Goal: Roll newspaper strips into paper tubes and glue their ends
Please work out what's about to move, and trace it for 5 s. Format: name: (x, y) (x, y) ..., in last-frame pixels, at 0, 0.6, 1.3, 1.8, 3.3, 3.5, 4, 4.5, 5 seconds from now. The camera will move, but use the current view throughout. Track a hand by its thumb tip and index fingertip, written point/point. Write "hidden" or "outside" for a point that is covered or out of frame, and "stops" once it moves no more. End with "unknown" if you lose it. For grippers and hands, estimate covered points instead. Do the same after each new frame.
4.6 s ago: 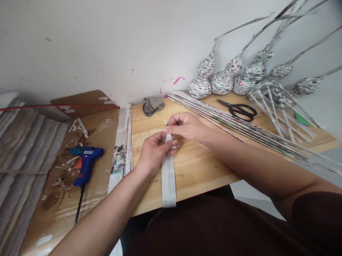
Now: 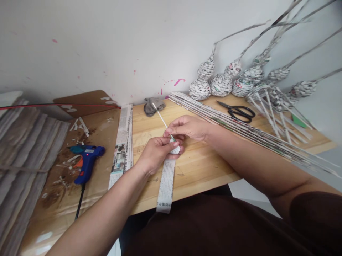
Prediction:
partly rolled newspaper strip: (170, 161) (170, 161) (170, 162) (171, 157) (173, 151) (173, 151) (172, 151) (173, 151) (171, 149)
right hand: (164, 131)/(168, 135) (164, 126)/(173, 129) (165, 126)/(174, 128) (165, 128)/(170, 131) (166, 121)/(172, 125) (165, 120)/(175, 125) (165, 120)/(170, 128) (165, 120)/(169, 127) (164, 125)/(171, 130)

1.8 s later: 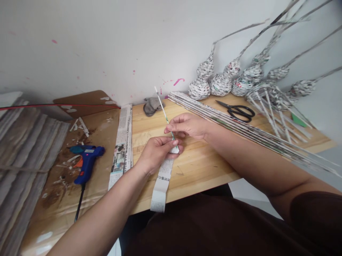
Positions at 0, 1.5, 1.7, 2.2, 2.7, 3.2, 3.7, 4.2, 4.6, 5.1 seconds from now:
partly rolled newspaper strip: (171, 156) (173, 151) (172, 151) (172, 150) (173, 151) (170, 148) (172, 153) (167, 146) stops
left hand: (181, 141)/(183, 144) (181, 140)/(181, 145) (180, 141)/(181, 147) (179, 139)/(179, 146) (181, 142)/(181, 146) (179, 139)/(180, 143) (178, 140)/(183, 143) (172, 133)/(175, 136) (170, 131)/(171, 135) (173, 135)/(174, 138)
right hand: (164, 128)/(169, 131) (165, 121)/(172, 125) (165, 120)/(175, 124) (165, 120)/(169, 128) (164, 119)/(169, 127) (163, 125)/(171, 130) (163, 120)/(171, 130) (149, 108)/(153, 107) (152, 95)/(156, 104) (157, 129)/(161, 132)

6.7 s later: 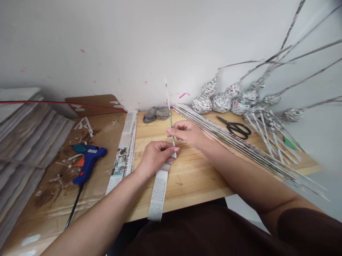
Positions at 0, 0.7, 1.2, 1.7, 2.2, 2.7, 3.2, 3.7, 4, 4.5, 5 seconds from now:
partly rolled newspaper strip: (173, 155) (161, 144) (163, 144) (166, 145) (165, 146) (164, 146) (160, 147) stops
left hand: (181, 149)/(179, 150) (166, 132)/(165, 134) (162, 130)/(161, 132) (166, 134)/(164, 133) (164, 132)/(163, 133) (163, 131)/(162, 133) (159, 131)/(159, 135) (159, 131)/(160, 137) (157, 128)/(158, 137) (160, 128)/(160, 134) (162, 130)/(162, 137)
right hand: (167, 130)/(170, 137) (164, 136)/(167, 132) (163, 138)/(164, 135) (164, 135)/(166, 136) (164, 136)/(162, 132) (163, 135)/(161, 132) (164, 138)/(157, 133) (165, 140)/(157, 137) (163, 138)/(158, 134) (161, 135)/(163, 139) (160, 138)/(163, 143)

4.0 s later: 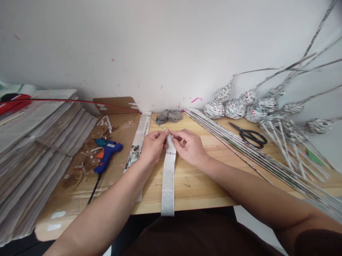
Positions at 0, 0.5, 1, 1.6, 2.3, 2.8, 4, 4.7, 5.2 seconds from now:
partly rolled newspaper strip: (170, 146) (171, 146) (171, 148) (168, 148) (169, 149) (170, 151) (174, 151) (175, 154) (177, 155)
left hand: (170, 129)/(169, 138) (172, 130)/(172, 135) (174, 131)/(173, 138) (172, 131)/(172, 136) (174, 132)/(171, 138) (174, 133)/(173, 137) (183, 143)/(179, 143) (184, 146)/(179, 144) (186, 148)/(182, 144)
right hand: (175, 139)/(170, 135) (173, 136)/(174, 140) (172, 138)/(174, 143) (169, 141)/(174, 144) (172, 140)/(175, 144) (171, 141)/(176, 143) (179, 132)/(181, 135) (177, 139)/(179, 134) (181, 139)/(181, 141)

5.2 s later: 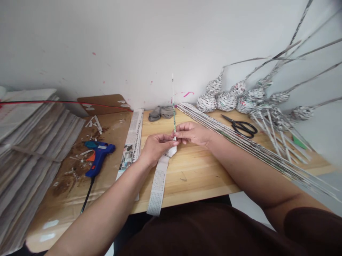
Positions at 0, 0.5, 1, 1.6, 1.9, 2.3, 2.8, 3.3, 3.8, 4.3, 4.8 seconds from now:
left hand: (180, 143)/(176, 140) (178, 143)/(176, 141) (171, 133)/(167, 133) (172, 133)/(167, 135) (172, 133)/(166, 135) (171, 134)/(167, 134) (170, 133)/(166, 136) (172, 135)/(171, 137) (181, 143)/(180, 142) (182, 144)/(182, 143) (184, 146)/(184, 145)
right hand: (175, 135)/(174, 137) (171, 135)/(175, 137) (169, 137)/(169, 138) (169, 140)/(174, 145) (170, 140)/(176, 145) (170, 139)/(172, 142) (170, 140)/(173, 144) (174, 129)/(170, 134) (171, 135)/(168, 140) (170, 135)/(172, 139) (169, 134)/(178, 136)

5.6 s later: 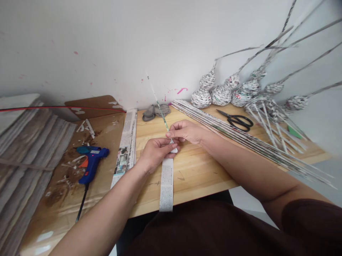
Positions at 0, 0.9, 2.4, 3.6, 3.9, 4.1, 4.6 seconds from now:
right hand: (165, 134)/(172, 136) (167, 137)/(171, 139) stops

